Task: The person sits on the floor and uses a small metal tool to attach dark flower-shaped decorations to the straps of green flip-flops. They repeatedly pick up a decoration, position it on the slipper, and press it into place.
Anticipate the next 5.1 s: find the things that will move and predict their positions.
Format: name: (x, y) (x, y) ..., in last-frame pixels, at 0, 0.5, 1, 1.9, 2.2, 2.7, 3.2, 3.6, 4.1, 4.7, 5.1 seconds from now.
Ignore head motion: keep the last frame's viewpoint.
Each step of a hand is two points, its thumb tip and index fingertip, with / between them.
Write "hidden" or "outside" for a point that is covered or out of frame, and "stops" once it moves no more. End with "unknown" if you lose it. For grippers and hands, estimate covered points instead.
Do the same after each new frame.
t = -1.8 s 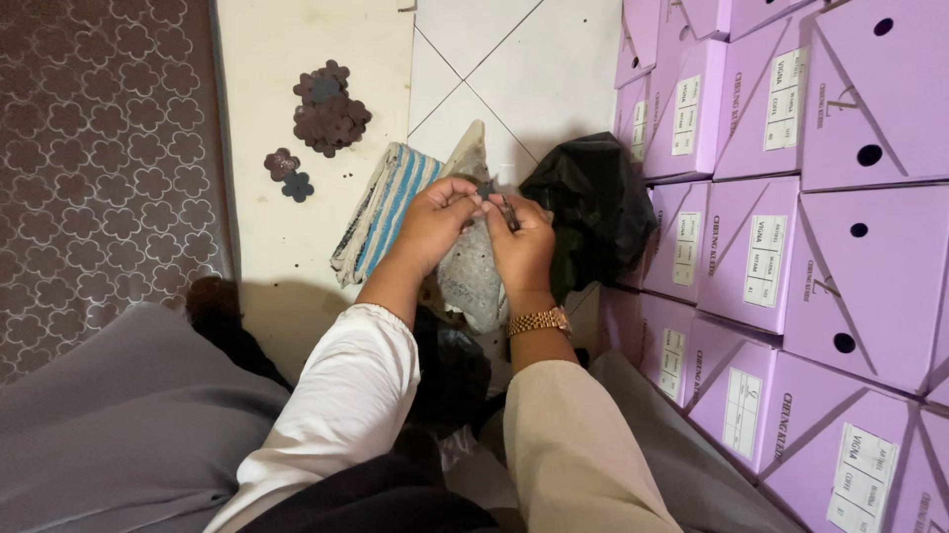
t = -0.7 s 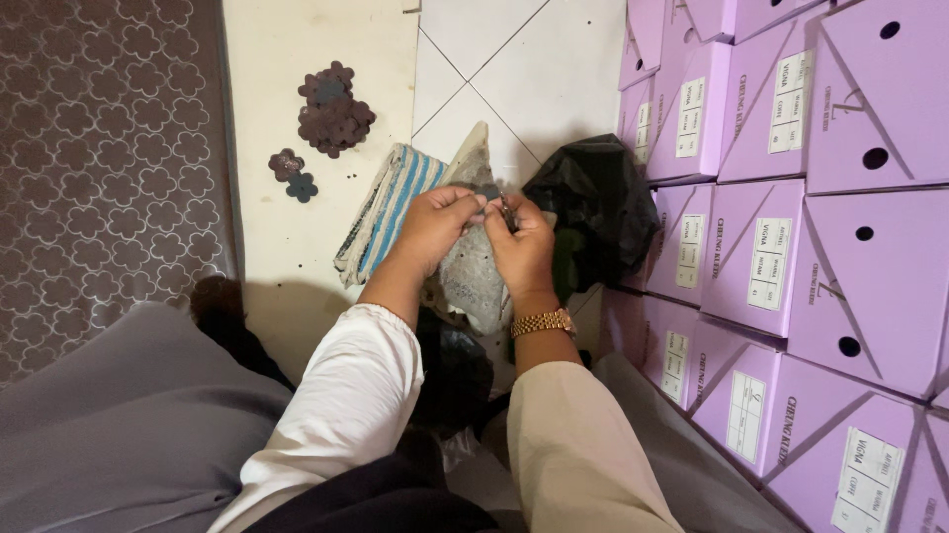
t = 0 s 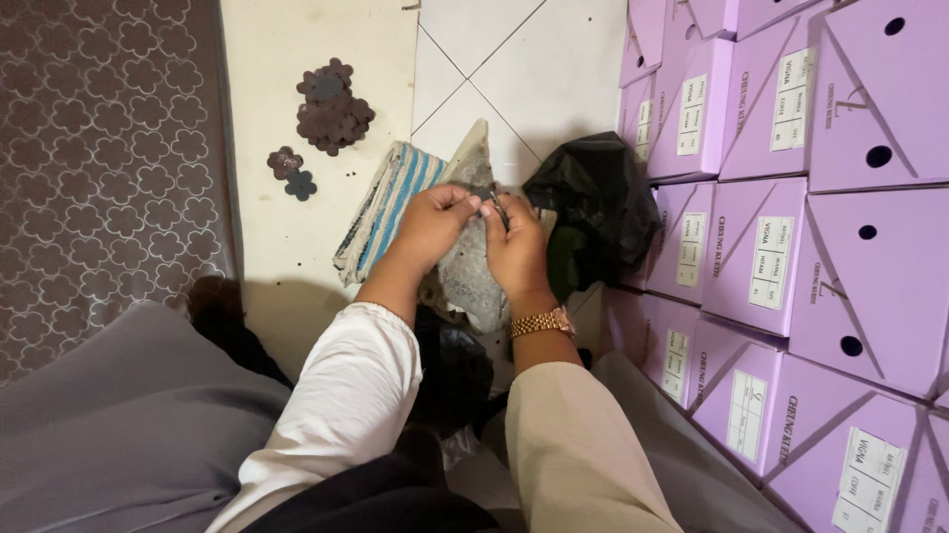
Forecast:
dark flower-shaped cutout: (483, 194) (480, 200) (453, 223) (362, 206) (385, 180) (399, 162) (420, 161) (442, 164) (452, 168) (461, 161) (459, 165)
small metal punch tool: (500, 209) (496, 208) (481, 228) (380, 210) (404, 181) (422, 163) (453, 169) (475, 174) (478, 172) (481, 171) (472, 199)
left hand: (479, 199)/(479, 203) (475, 210)/(473, 211) (440, 223)/(452, 227) (343, 206)/(348, 211) (367, 176)/(378, 181) (365, 152)/(369, 148) (407, 172)/(414, 159) (422, 164)/(433, 159) (436, 166)/(443, 162) (443, 165)/(450, 156) (445, 171)/(450, 159)
right hand: (486, 209)/(492, 201) (485, 216)/(488, 212) (464, 232)/(461, 227) (363, 210)/(359, 219) (388, 179)/(381, 184) (405, 162)/(396, 171) (431, 186)/(422, 166) (456, 181)/(452, 164) (461, 175)/(458, 177) (461, 170)/(458, 171) (474, 176)/(460, 174)

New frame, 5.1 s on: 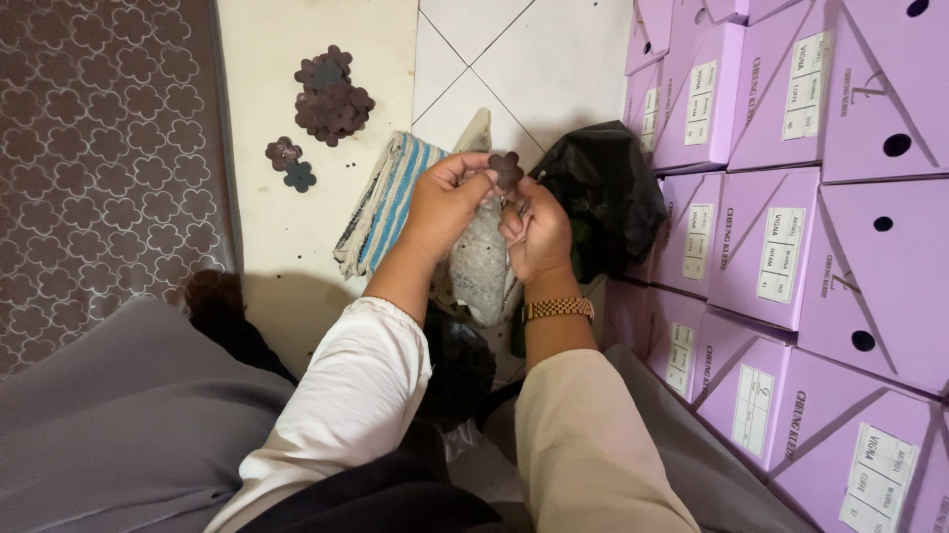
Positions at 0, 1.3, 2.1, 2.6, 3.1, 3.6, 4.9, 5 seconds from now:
dark flower-shaped cutout: (506, 169) (295, 217) stops
small metal punch tool: (523, 209) (532, 249) (495, 312) (484, 312) (480, 307) (481, 303) stops
left hand: (492, 177)/(497, 162) (291, 220)/(265, 213) (427, 379)/(425, 369) (431, 385)/(426, 377) (415, 394)/(411, 383) (396, 398)/(393, 386) (407, 374)/(416, 355) (405, 380)/(413, 358)
right hand: (526, 183)/(509, 180) (510, 254)/(506, 246) (479, 316)/(475, 305) (466, 309)/(464, 302) (466, 307)/(461, 297) (469, 304)/(463, 302) (473, 299)/(468, 294) (472, 300)/(468, 296)

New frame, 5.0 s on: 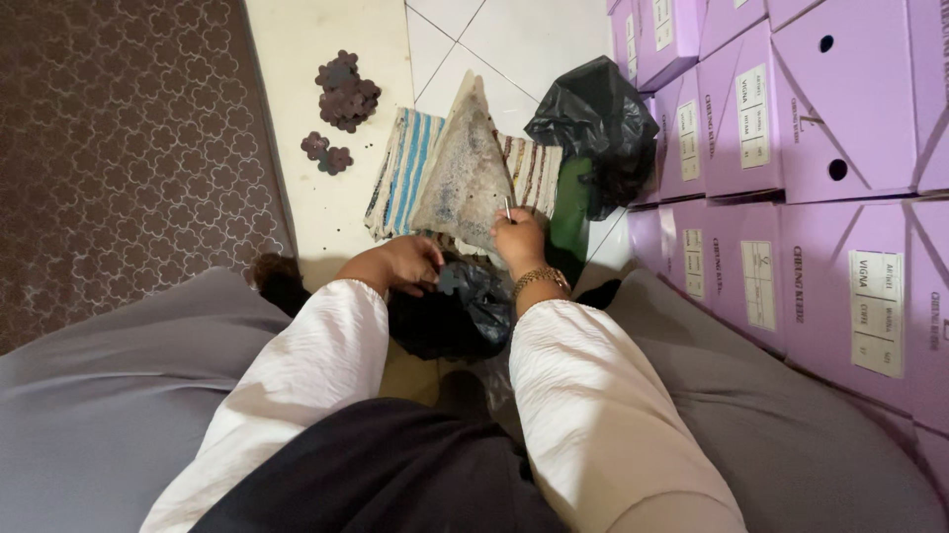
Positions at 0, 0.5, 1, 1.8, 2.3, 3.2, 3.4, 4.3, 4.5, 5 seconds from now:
dark flower-shaped cutout: (449, 277) (454, 286) (453, 272) (453, 248) (466, 190) (461, 161) (446, 158) stops
small metal punch tool: (507, 209) (506, 207) (506, 207) (506, 210) (498, 181) (508, 162) (508, 161) (499, 148) (485, 156) (487, 161)
left hand: (439, 285)/(446, 268) (441, 295)/(447, 279) (447, 300)/(442, 293) (443, 248)/(448, 241) (463, 201)/(465, 183) (451, 162)/(448, 151) (442, 155)/(435, 150) (446, 177)/(437, 172) (450, 178)/(436, 164) (456, 176)/(443, 164)
right hand: (495, 211)/(492, 210) (493, 210)/(491, 212) (496, 211)/(493, 212) (494, 213)/(491, 214) (473, 181)/(471, 185) (496, 171)/(497, 166) (500, 173)/(502, 156) (491, 147)/(487, 145) (475, 158)/(475, 151) (477, 159)/(476, 151)

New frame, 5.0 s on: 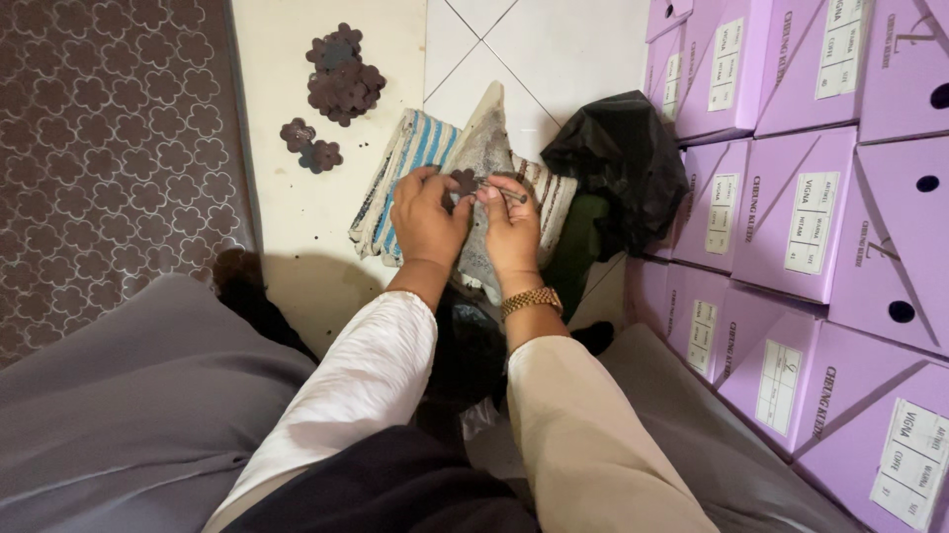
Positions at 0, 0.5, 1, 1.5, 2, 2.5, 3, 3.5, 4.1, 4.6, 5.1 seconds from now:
left hand: (467, 204)/(454, 190) (459, 185)/(461, 178) (465, 209)/(449, 183) (464, 201)/(463, 179) (467, 202)/(465, 177) (459, 207)/(447, 166) (460, 201)/(455, 186) (464, 212)/(467, 189) (463, 198)/(466, 185) (466, 197)/(466, 184) (464, 210)/(462, 184)

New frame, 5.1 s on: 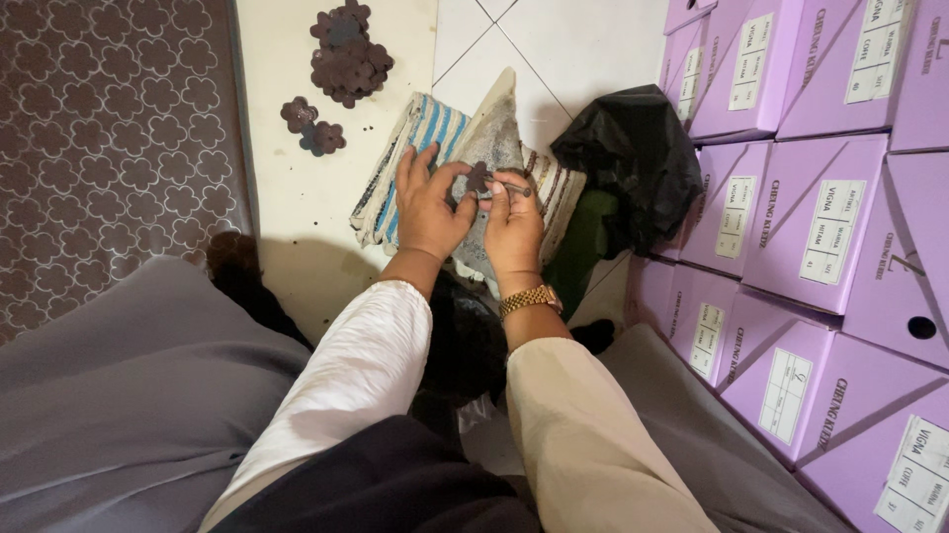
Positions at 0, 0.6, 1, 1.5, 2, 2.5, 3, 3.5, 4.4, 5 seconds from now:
left hand: (468, 200)/(468, 172) (449, 194)/(436, 158) (472, 193)/(473, 167) (471, 195)/(476, 163) (474, 195)/(468, 166) (471, 198)/(473, 189) (470, 197)/(473, 190) (451, 201)/(438, 171) (483, 187)/(481, 159) (493, 195)/(495, 165)

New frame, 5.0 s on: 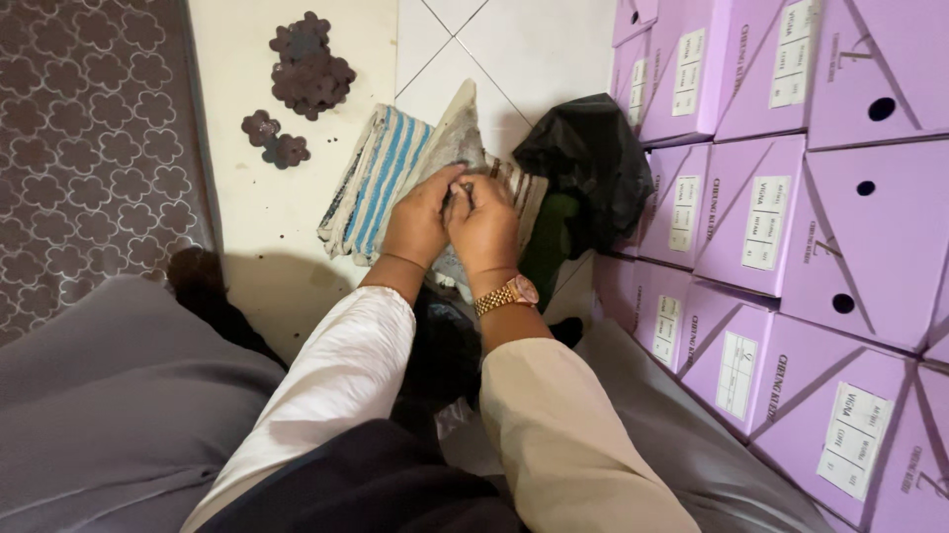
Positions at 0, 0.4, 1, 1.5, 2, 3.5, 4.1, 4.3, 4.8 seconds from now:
green slipper-shaped shoe form: (549, 244) (549, 244) (545, 248) (553, 250) (524, 245) (472, 212) (483, 195) (523, 183) (482, 194)
right hand: (458, 188)/(461, 181) (477, 198)/(496, 176) (509, 273)/(567, 266) (520, 263)/(540, 268) (523, 255)/(487, 244) (450, 250)/(497, 202) (461, 235)/(528, 183) (465, 227)/(509, 183) (457, 239)/(519, 188)

